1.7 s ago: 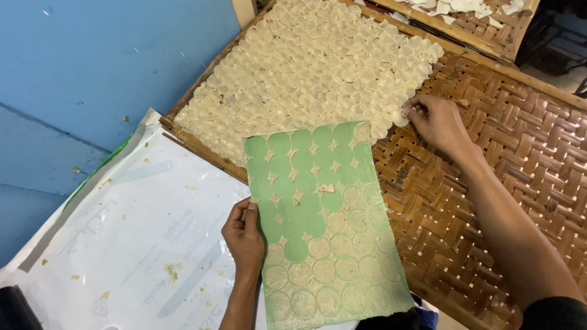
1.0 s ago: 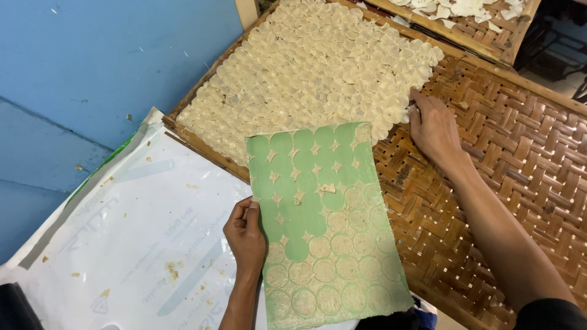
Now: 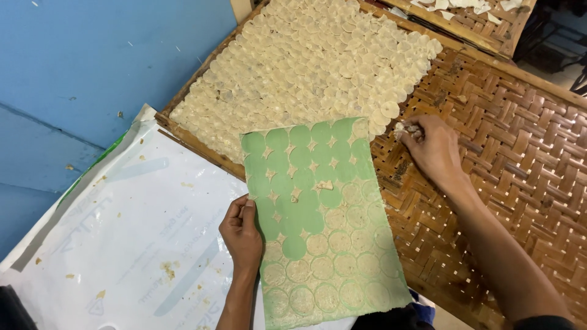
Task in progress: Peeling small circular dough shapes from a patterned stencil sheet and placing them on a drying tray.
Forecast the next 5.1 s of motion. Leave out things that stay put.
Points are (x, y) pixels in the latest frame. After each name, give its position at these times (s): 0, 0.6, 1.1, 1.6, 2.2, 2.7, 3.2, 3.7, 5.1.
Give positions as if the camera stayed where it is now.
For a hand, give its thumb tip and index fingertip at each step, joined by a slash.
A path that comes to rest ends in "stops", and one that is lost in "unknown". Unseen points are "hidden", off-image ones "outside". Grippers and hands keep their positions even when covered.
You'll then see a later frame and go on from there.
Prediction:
torn, folded dough piece: (401, 130) (403, 128) (321, 177) (310, 185) stops
thin dough circle: (352, 193) (351, 194) hidden hidden (351, 196) (354, 195) (362, 197) (398, 119) hidden
right hand: (406, 138)/(409, 123) (404, 133)/(410, 126) (333, 179)/(327, 172) (339, 166)/(315, 155) (362, 202)/(356, 194) (358, 198)/(355, 183) (370, 201)/(365, 193) (404, 117)/(404, 110) (373, 134)/(364, 123)

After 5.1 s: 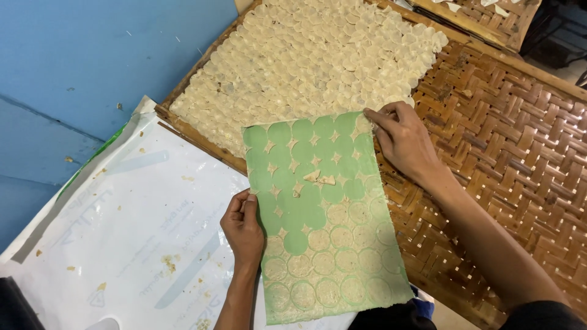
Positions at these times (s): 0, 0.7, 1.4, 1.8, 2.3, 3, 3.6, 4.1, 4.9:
thin dough circle: (364, 123) (367, 125) (373, 136) (427, 95) (416, 95) (415, 96) stops
right hand: (377, 126)/(368, 115) (373, 125)/(375, 117) (384, 134)/(381, 126) (437, 97)/(434, 92) (420, 95)/(418, 88) (421, 94)/(420, 87) (403, 134)/(399, 125) (376, 218)/(364, 207) (368, 215)/(364, 212)

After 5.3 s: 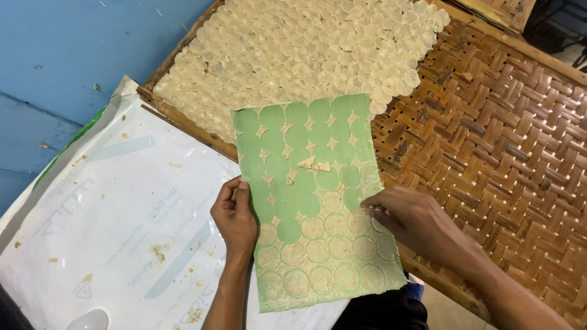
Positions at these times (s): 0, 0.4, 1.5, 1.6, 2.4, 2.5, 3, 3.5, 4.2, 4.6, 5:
thin dough circle: (369, 208) (417, 112) (423, 66) stops
thin dough circle: (332, 202) (334, 201) (334, 200) (333, 199) (331, 202) (331, 203) (336, 206) (364, 185) (433, 53) (427, 56) (428, 58)
right hand: (376, 210)/(369, 205) (429, 115)/(423, 105) (441, 71)/(428, 50) (439, 71)/(432, 47) (345, 204)/(335, 196) (340, 206)/(337, 197) (343, 207)/(338, 203) (380, 185)/(370, 178) (434, 60)/(435, 54) (438, 62)/(434, 45) (429, 69)/(428, 47)

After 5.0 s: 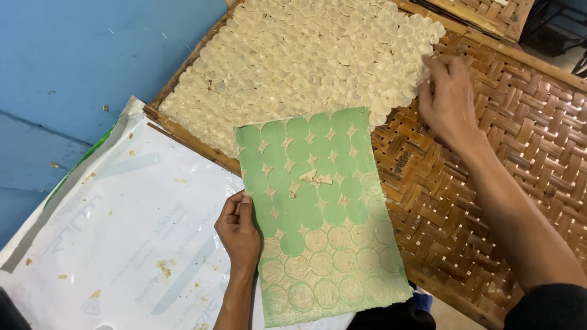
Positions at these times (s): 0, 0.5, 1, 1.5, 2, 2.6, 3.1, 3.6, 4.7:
right hand: (427, 79)/(425, 59) (390, 196)/(385, 184) (390, 213)/(384, 201) (387, 208)/(385, 198) (389, 207)/(383, 202) (389, 211)/(385, 209) (394, 216)/(387, 211) (392, 206)/(383, 199) (366, 243)/(363, 229)

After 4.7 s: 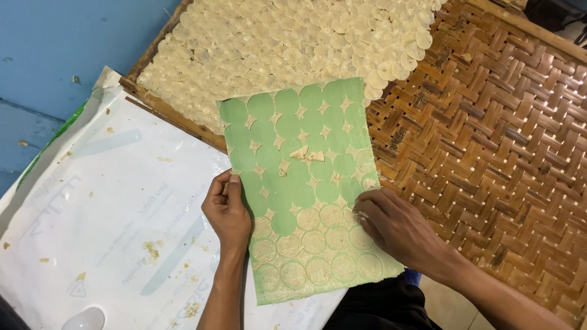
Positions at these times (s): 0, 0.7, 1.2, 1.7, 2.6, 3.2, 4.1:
green stencil sheet: (309, 191) (310, 192) (312, 194) (314, 195) (280, 163) stops
torn, folded dough piece: (300, 153) (300, 154) (300, 153) (303, 153) (260, 128) stops
thin dough circle: (358, 214) (395, 140) (437, 26) (437, 29) (433, 33) (433, 33) hidden
thin dough circle: (331, 215) (332, 216) (333, 215) (335, 215) (312, 180) (314, 185) (435, 41)
left hand: (234, 179)/(240, 173) (235, 180)/(240, 173) (237, 179)/(241, 171) (239, 179)/(244, 172) (201, 177)/(203, 168) (201, 180)/(204, 171) (208, 177)/(214, 168)
right hand: (360, 222)/(357, 208) (411, 147)/(407, 141) (440, 32)/(443, 20) (453, 37)/(442, 21) (350, 159)/(343, 148) (314, 184)/(314, 178) (440, 43)/(442, 38)

